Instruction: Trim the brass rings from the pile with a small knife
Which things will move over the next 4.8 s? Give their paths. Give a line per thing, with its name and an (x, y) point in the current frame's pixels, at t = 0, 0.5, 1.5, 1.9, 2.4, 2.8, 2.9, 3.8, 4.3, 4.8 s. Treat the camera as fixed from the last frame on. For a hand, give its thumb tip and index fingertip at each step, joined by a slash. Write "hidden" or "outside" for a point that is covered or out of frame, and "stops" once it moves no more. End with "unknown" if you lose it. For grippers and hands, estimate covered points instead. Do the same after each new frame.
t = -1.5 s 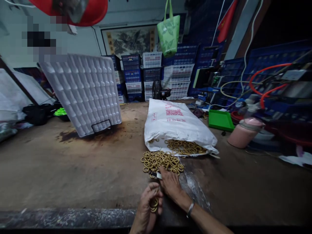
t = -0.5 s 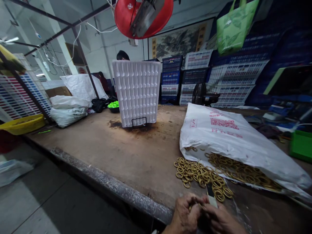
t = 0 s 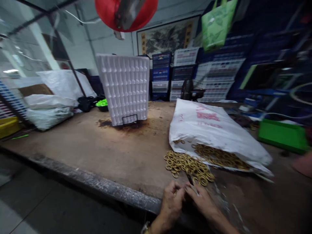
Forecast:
small knife with white handle: (192, 184) (192, 181) (184, 185) (175, 172) (180, 176) (189, 180) (190, 182) (192, 181) (184, 191) (183, 190)
left hand: (185, 188)/(184, 193) (185, 188)/(185, 196) (188, 193)/(185, 199) (177, 188)/(179, 194) (177, 187)/(175, 188) (183, 187)/(182, 183) (184, 189)/(185, 188) (185, 189)/(184, 197) (184, 188)/(181, 192) (182, 187)/(182, 193)
right hand: (182, 185)/(185, 189) (185, 185)/(187, 195) (193, 195)/(187, 188) (178, 177)/(178, 172) (185, 183)/(182, 178) (184, 190)/(187, 192) (183, 191)/(186, 194) (187, 182)/(186, 189) (192, 202)/(183, 193) (192, 200)/(184, 191)

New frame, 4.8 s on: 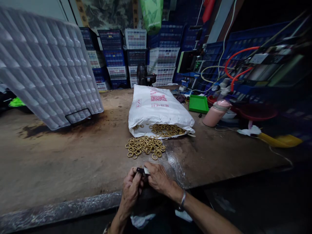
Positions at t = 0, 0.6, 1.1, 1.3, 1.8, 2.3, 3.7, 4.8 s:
small knife with white handle: (144, 170) (137, 160) (129, 155) (130, 153) (141, 163) (149, 161) (147, 175) (154, 163)
bunch of brass rings: hidden (137, 189) (128, 188) (127, 185) hidden hidden hidden hidden
brass ring: hidden hidden hidden hidden (133, 164) (145, 168) (145, 174) (146, 174)
left hand: (141, 170)/(142, 174) (139, 174)/(143, 180) (128, 175)/(130, 176) (128, 170)/(129, 173) (132, 166)/(131, 167) (146, 168)/(145, 173) (145, 175)/(144, 179) (146, 176)/(144, 180)
right hand: (151, 175)/(145, 171) (145, 164)/(140, 160) (132, 157)/(132, 153) (133, 157)/(132, 154) (138, 166)/(137, 165) (145, 164)/(147, 167) (154, 178)/(148, 175) (149, 166)/(151, 174)

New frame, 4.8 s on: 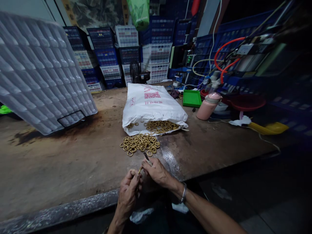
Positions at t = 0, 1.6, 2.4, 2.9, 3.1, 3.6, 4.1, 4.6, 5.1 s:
small knife with white handle: (148, 160) (148, 156) (150, 164) (158, 158) (158, 157) (159, 158) (157, 167) (153, 171) (154, 173)
brass ring: (150, 153) hidden (142, 174) (150, 168) (150, 168) (151, 169) (150, 178) (148, 182) (149, 184)
left hand: (139, 173)/(138, 177) (151, 195)/(151, 193) (138, 175)/(139, 176) (155, 198)/(151, 210) (155, 203)/(151, 213) (155, 201)/(151, 206) unknown
right hand: (143, 163)/(144, 171) (155, 158)/(151, 156) (144, 171)/(146, 173) (151, 166)/(154, 168) (152, 166)/(155, 167) (153, 166)/(155, 169) (152, 176)/(154, 179) (149, 176)/(152, 181) (150, 175)/(153, 182)

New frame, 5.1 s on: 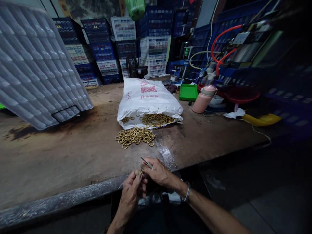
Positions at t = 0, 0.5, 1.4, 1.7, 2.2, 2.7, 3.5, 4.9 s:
small knife with white handle: (147, 163) (143, 171) (141, 172) (152, 146) (149, 144) (149, 149) (142, 155) (141, 159)
brass ring: (141, 173) (138, 170) (136, 175) (135, 176) (133, 175) hidden hidden hidden
brass ring: hidden hidden hidden hidden hidden (144, 154) (136, 168) (134, 169)
left hand: (142, 174)/(143, 178) (139, 173)/(141, 177) (139, 178)/(141, 185) (136, 180)/(141, 186) (133, 180)/(138, 182) (127, 173)/(131, 176) (135, 168)/(135, 164) (133, 170)/(134, 175)
right hand: (142, 165)/(146, 172) (149, 175)/(141, 173) (150, 172)/(145, 169) (156, 150)/(153, 146) (151, 146)/(151, 142) (144, 152)/(143, 156) (136, 166)/(137, 164) (137, 161)/(138, 168)

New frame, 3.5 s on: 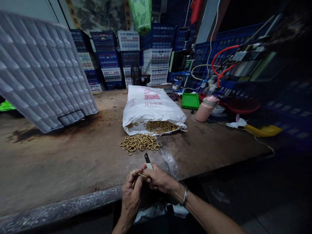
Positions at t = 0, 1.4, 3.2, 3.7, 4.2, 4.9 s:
small knife with white handle: (148, 162) (148, 166) (157, 147) (146, 162) (146, 170) (150, 163)
left hand: (142, 176)/(142, 171) (140, 177)/(141, 183) (138, 175)/(139, 178) (141, 171)/(138, 170) (139, 171)/(136, 171) (142, 169)/(140, 171)
right hand: (142, 173)/(143, 171) (144, 168)/(144, 175) (160, 152)/(157, 150) (143, 165)/(142, 169) (140, 173)/(139, 173) (145, 167)/(145, 171)

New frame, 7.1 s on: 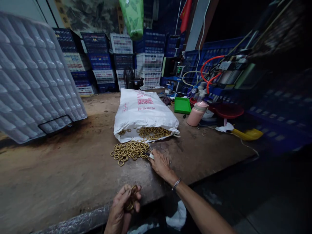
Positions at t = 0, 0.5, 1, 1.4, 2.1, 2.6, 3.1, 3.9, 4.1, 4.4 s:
small knife with white handle: (150, 155) (145, 164) (137, 174) (136, 177) (135, 181) (133, 182) (144, 154) (133, 175) (135, 171) (133, 172)
bunch of brass rings: (129, 205) (127, 202) (118, 198) hidden hidden hidden (122, 205) (118, 190) hidden hidden
brass ring: hidden (139, 170) (128, 181) (129, 185) (129, 186) (127, 188) hidden hidden hidden hidden
left hand: (133, 187)/(133, 190) (129, 185)/(130, 186) (129, 185)/(130, 185) (130, 188)/(132, 188) (127, 187)/(128, 189) (127, 189)/(127, 193) (124, 186)/(126, 187) (126, 179)/(129, 182) (127, 179)/(129, 185) (128, 180)/(131, 182)
right hand: (152, 158)/(152, 155) (140, 169)/(141, 170) (130, 179)/(133, 180) (132, 180)/(134, 185) (136, 184)/(135, 188) (140, 186)/(136, 182) (147, 156)/(146, 151) (136, 178)/(131, 175) (131, 173)/(132, 177) (130, 174)/(134, 179)

